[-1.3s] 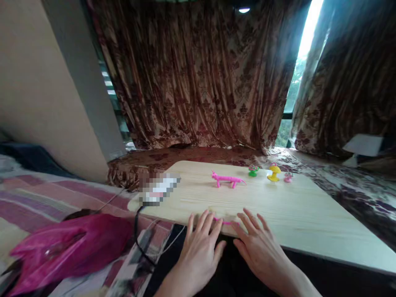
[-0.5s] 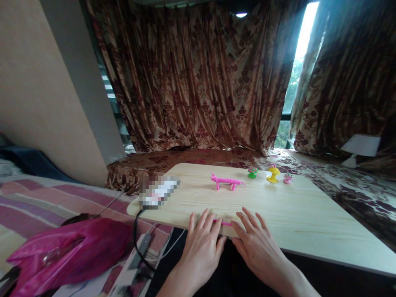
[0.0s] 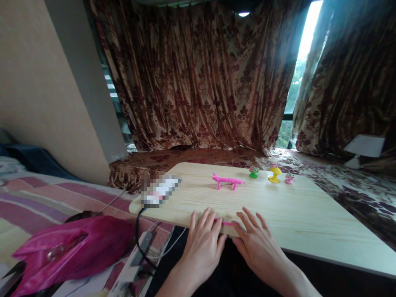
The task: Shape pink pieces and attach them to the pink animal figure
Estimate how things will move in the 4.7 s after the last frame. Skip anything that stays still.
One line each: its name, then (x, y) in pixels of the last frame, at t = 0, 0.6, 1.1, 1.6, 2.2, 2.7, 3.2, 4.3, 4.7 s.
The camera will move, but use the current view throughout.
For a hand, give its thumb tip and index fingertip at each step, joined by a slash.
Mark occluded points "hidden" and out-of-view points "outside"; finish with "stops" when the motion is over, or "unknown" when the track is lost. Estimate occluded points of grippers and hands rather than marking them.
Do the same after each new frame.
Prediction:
long pink clay strip: (226, 223) (226, 229) (227, 224) (226, 229) (220, 223) (223, 224) (231, 224) (217, 211) (213, 207)
left hand: (224, 238)/(224, 222) (215, 237)/(220, 223) (216, 235)/(220, 221) (214, 238)/(220, 223) (214, 223)/(219, 224) (223, 240)/(230, 226) (227, 224)/(233, 223) (230, 215)/(231, 221) (216, 208)/(219, 211)
right hand: (236, 238)/(231, 226) (244, 241)/(235, 227) (241, 239)/(236, 226) (242, 245)/(234, 227) (236, 237)/(227, 224) (236, 243)/(227, 226) (240, 229)/(235, 225) (240, 212)/(237, 215) (244, 221)/(238, 222)

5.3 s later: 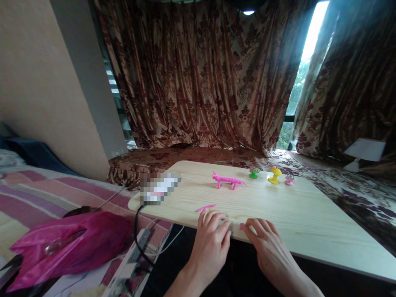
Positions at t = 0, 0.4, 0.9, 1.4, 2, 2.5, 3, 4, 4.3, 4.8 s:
small pink clay piece: (242, 225) (242, 227) (243, 228) (243, 225) (244, 227) (242, 223) (245, 226) (248, 226) (252, 226) (250, 221)
left hand: (227, 232)/(236, 227) (226, 234)/(234, 229) (226, 235)/(236, 229) (228, 235)/(237, 229) (231, 232)/(240, 227) (242, 226)/(245, 228) (241, 225)/(245, 228) (244, 227)/(248, 226) (242, 227)/(247, 221) (246, 234)/(256, 219)
right hand: (257, 239)/(238, 227) (265, 251)/(242, 229) (267, 253)/(244, 230) (265, 244)/(244, 225) (271, 245)/(247, 226) (261, 240)/(245, 227) (269, 238)/(248, 222) (256, 231)/(252, 229) (256, 231)/(252, 231) (255, 228)/(251, 227)

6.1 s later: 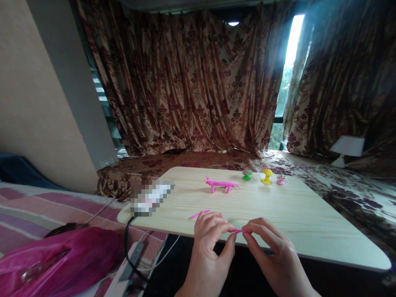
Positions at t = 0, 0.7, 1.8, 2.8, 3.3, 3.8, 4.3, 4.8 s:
long pink clay strip: (199, 214) (199, 214) (203, 212) (205, 208) (206, 206) (201, 206) stops
small pink clay piece: (238, 231) (238, 233) (246, 215) stops
small pink clay piece: hidden hidden hidden hidden (241, 228) (232, 228) (222, 228) hidden
left hand: (233, 234)/(237, 231) (234, 235)/(236, 235) (205, 212)/(207, 216) (229, 225)/(233, 235) (210, 207)/(213, 207) (207, 212)/(212, 206) (219, 222)/(223, 222) (213, 218)/(219, 215)
right hand: (247, 236)/(241, 233) (248, 240)/(241, 232) (251, 217)/(245, 210) (235, 225)/(233, 231) (244, 227)/(238, 231) (236, 229)/(234, 238) (225, 223)/(219, 220) (227, 237)/(212, 216)

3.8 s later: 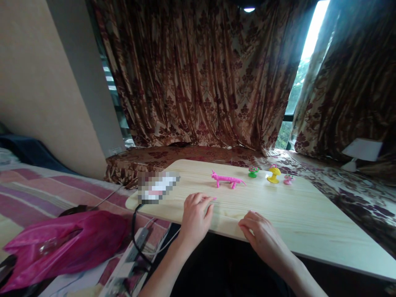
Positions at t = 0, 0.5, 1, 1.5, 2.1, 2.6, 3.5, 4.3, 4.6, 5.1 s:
small pink clay piece: (239, 223) (230, 222) hidden hidden hidden hidden (231, 222) hidden hidden hidden
left hand: (214, 206)/(219, 200) (226, 217)/(230, 218) (221, 212)/(227, 210) (220, 213)/(224, 209) (214, 207)/(228, 205) (214, 207)/(231, 207) (227, 219)/(231, 216) (212, 217)/(218, 215) (213, 218)/(220, 216) (216, 221)/(223, 220)
right hand: (242, 225)/(240, 233) (233, 218)/(226, 215) (234, 232)/(219, 210) (231, 231)/(219, 215) (228, 232)/(216, 214) (228, 231)/(218, 211) (234, 223)/(225, 218) (241, 235)/(234, 224) (241, 247)/(233, 229) (239, 249)/(234, 229)

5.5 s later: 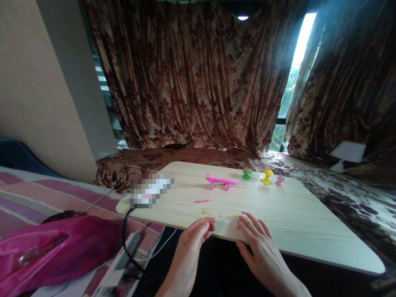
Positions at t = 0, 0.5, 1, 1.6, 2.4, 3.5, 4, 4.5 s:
small pink clay piece: (239, 227) hidden hidden hidden hidden (246, 227) (236, 242) (235, 241)
left hand: (207, 220)/(215, 219) (208, 222)/(216, 221) (210, 224)/(217, 223) (212, 225)/(219, 225) (215, 229)/(222, 230) (214, 228)/(221, 230) (233, 248)/(237, 245) (230, 242)/(233, 246)
right hand: (243, 241)/(236, 221) (247, 250)/(239, 227) (256, 254)/(249, 232) (251, 251)/(245, 229) (251, 254)/(244, 233) (249, 229)/(243, 226) (244, 245)/(236, 232) (244, 248)/(237, 240)

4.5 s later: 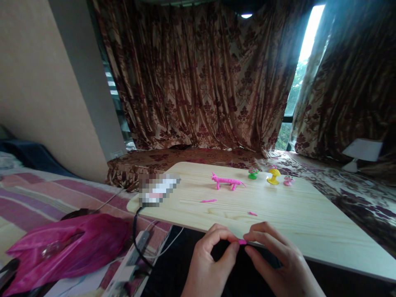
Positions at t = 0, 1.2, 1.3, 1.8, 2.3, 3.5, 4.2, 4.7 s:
long pink clay strip: (209, 201) (209, 201) (209, 201) (209, 201) (209, 201) (209, 201) (229, 211) hidden
small pink clay piece: (243, 242) hidden hidden (254, 230) (254, 232) (254, 214) (239, 202) (239, 202)
left hand: (237, 242)/(240, 246) (246, 243)/(252, 229) (251, 246)/(255, 229) (256, 250)/(256, 230) (258, 253)/(256, 231) (222, 223)/(227, 212) (229, 209)/(232, 213) (238, 219)/(239, 231)
right hand: (251, 249)/(244, 240) (254, 232)/(250, 238) (255, 233)/(251, 239) (271, 232)/(261, 223) (271, 231)/(261, 225) (257, 216)/(253, 215) (245, 216)/(239, 206) (243, 223)/(238, 227)

